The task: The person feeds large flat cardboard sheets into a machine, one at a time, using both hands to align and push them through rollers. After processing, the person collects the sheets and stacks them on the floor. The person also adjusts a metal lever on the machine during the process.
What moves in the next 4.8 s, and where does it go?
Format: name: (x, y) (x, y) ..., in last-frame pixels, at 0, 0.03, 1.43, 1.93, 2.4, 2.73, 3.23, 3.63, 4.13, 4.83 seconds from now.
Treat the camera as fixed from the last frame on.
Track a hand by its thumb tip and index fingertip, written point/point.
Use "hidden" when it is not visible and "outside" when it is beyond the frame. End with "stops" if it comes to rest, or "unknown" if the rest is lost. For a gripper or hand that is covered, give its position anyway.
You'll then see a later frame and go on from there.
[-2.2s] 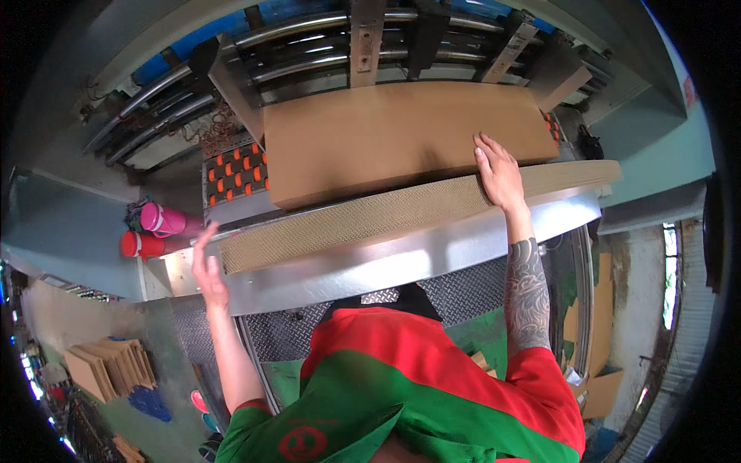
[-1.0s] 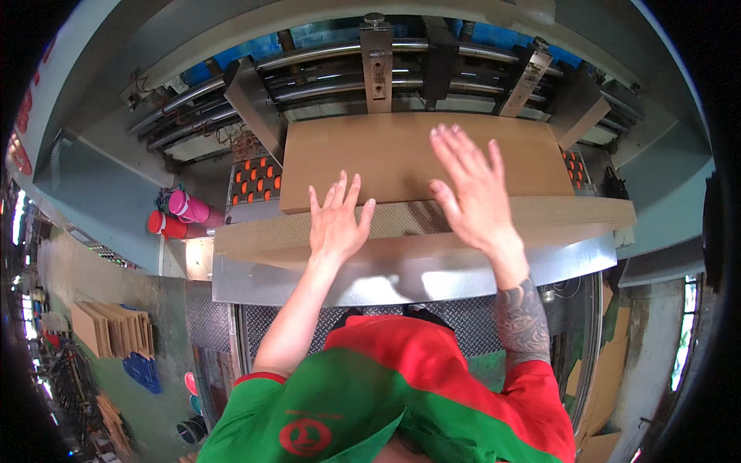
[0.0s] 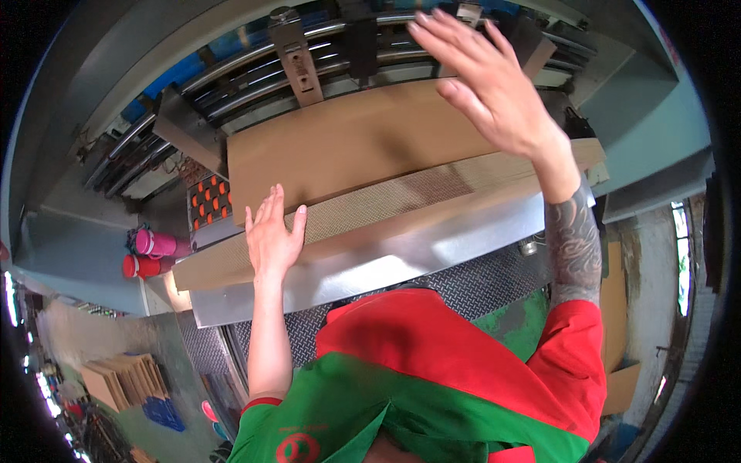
thick stack of corrugated cardboard sheets: (391, 204) (390, 205) (353, 235) (433, 210) (433, 202) (436, 199) (469, 195) (480, 189) (464, 188) (454, 190)
left hand: (302, 210)/(277, 187) (302, 210)/(277, 187) (318, 229)/(298, 218) (293, 233)/(284, 224) (295, 233)/(283, 225) (296, 229)/(282, 220) (291, 225)/(281, 217) stops
right hand: (442, 100)/(424, 50) (448, 104)/(432, 56) (521, 144)/(516, 130) (576, 164)/(582, 133) (605, 178)/(607, 147) (557, 189)/(562, 164) (570, 176)/(576, 160) (599, 161)/(610, 147) (595, 152)/(606, 140) (584, 143)/(594, 133)

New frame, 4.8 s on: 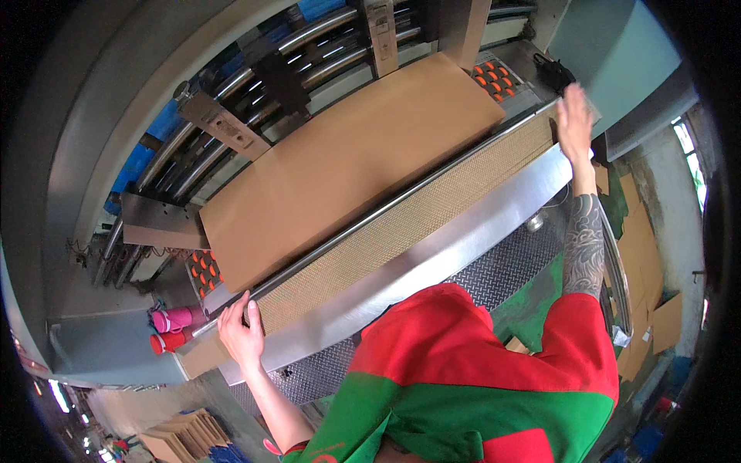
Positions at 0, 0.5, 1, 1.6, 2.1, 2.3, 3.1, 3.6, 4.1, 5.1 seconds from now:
thick stack of corrugated cardboard sheets: (394, 231) (379, 241) (362, 267) (338, 275) (354, 274) (350, 273) (347, 269) stops
left hand: (251, 304)/(245, 295) (254, 305)/(247, 296) (259, 311)/(251, 301) (266, 325)/(257, 314) (261, 323)/(256, 316) stops
right hand: (555, 103)/(565, 85) (531, 95)/(539, 75) (410, 127)/(404, 114) (377, 218)/(383, 212) (397, 210)/(392, 205) (395, 210)/(397, 204) (378, 215)/(377, 209) (360, 229)/(354, 228) (367, 228)/(362, 222) (357, 233)/(360, 231)

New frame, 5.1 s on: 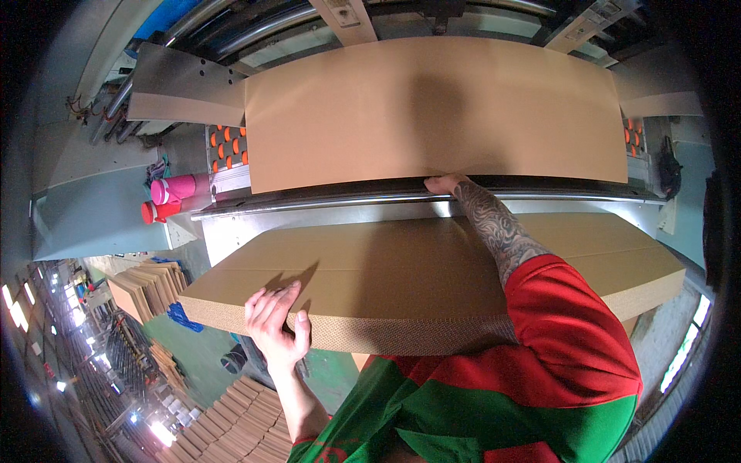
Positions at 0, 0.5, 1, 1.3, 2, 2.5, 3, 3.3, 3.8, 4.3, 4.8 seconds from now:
thick stack of corrugated cardboard sheets: (428, 285) (428, 286) (424, 291) (410, 295) (371, 299) (336, 311) (353, 276) (287, 304) (348, 264) stops
left hand: (306, 308)/(296, 286) (306, 308)/(296, 287) (307, 303)/(301, 285) (309, 292)/(306, 283) (312, 278)/(307, 270) (319, 321)/(313, 284) (157, 280)/(163, 243) (176, 269)/(186, 230) (166, 288)/(167, 247) (169, 299)/(169, 255) (166, 298)/(168, 252)
right hand: (424, 181)/(425, 177) (424, 182)/(425, 173) (430, 202)/(440, 185) (443, 280)/(441, 246) (425, 307)/(429, 266) (355, 309)/(359, 258) (377, 275)/(385, 232) (379, 273)/(387, 227) (380, 269)/(386, 224) stops

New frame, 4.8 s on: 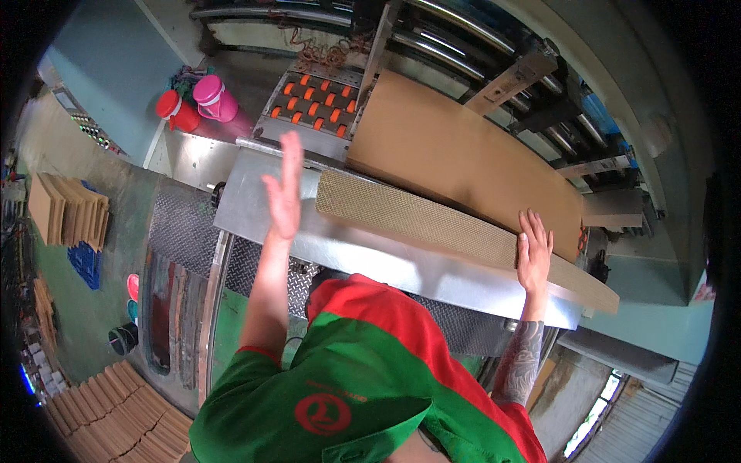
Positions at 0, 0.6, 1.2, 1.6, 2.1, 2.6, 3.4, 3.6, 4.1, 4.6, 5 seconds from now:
thick stack of corrugated cardboard sheets: (475, 237) (474, 236) (472, 235) (475, 245) (476, 243) (472, 258) (470, 215) (472, 216) (471, 217) (482, 174) (479, 174)
left hand: (270, 183)/(297, 136) (279, 176)/(313, 134) (278, 176)/(312, 144) (301, 193)/(306, 184) (274, 186)/(287, 170) (246, 185)/(261, 160) (276, 155)/(288, 155) (295, 160)/(283, 169) (314, 212)/(322, 216) (342, 138)/(342, 143) (345, 139)/(344, 143)
right hand: (523, 234)/(523, 215) (523, 235)/(523, 215) (523, 234)/(523, 215) (520, 237)/(521, 220) (558, 262)/(565, 249) (516, 290)/(507, 276) (526, 286)/(515, 275) (530, 276)/(509, 276) (531, 272)/(510, 272) (541, 236)/(527, 234) (532, 231)/(522, 231)

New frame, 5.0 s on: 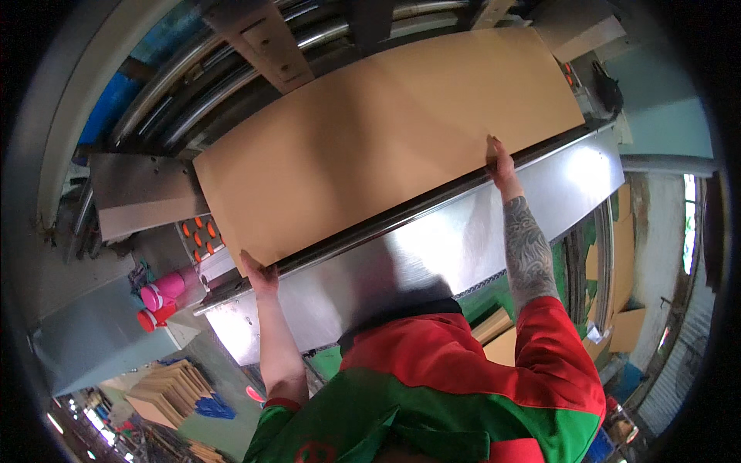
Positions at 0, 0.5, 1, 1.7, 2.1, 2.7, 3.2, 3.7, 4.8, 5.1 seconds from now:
thick stack of corrugated cardboard sheets: (382, 137) (391, 134) (403, 133) (386, 137) (387, 130) (387, 130) (387, 130) hidden hidden hidden
left hand: (239, 255)/(248, 244) (230, 265)/(244, 243) (238, 255)/(250, 234) (240, 254)/(258, 234) (315, 282)/(328, 272) (366, 398)/(369, 396) (436, 382)/(443, 376) (430, 402)/(434, 392) (416, 388)/(419, 380) (414, 379)/(416, 373)
right hand: (496, 140)/(487, 142) (515, 142)/(494, 137) (517, 136)/(498, 128) (495, 130)/(487, 127) (478, 187)/(482, 169) (429, 272)/(417, 253) (362, 339)/(349, 335) (342, 413)/(339, 421) (343, 424)/(338, 429) (349, 405)/(340, 408)

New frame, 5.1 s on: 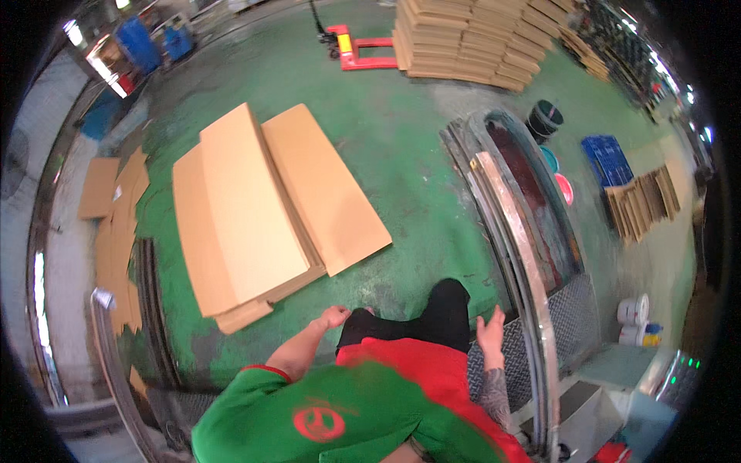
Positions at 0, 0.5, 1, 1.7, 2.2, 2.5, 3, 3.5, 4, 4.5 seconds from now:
thin stack of flat cardboard sheets: (328, 188) (328, 188) (328, 188) (328, 188) (328, 188) (328, 188) (338, 197) (338, 199) (334, 196) (343, 171)
left hand: (349, 312)/(344, 314) (325, 295)/(324, 302) (358, 251)/(355, 260) (329, 251)/(334, 250) (357, 192)/(365, 195) (378, 204)/(389, 212) (388, 214)/(396, 225) (366, 239)/(373, 243) (369, 231)/(381, 241) (373, 185)/(382, 199)
right hand: (477, 316)/(492, 302) (418, 248)/(422, 238) (433, 192)/(437, 188) (380, 136)/(391, 137) (338, 107)/(338, 109) (353, 108)/(347, 110) (363, 107)/(354, 110) (364, 106)/(355, 109) (366, 101)/(362, 102) (329, 119)/(339, 129)

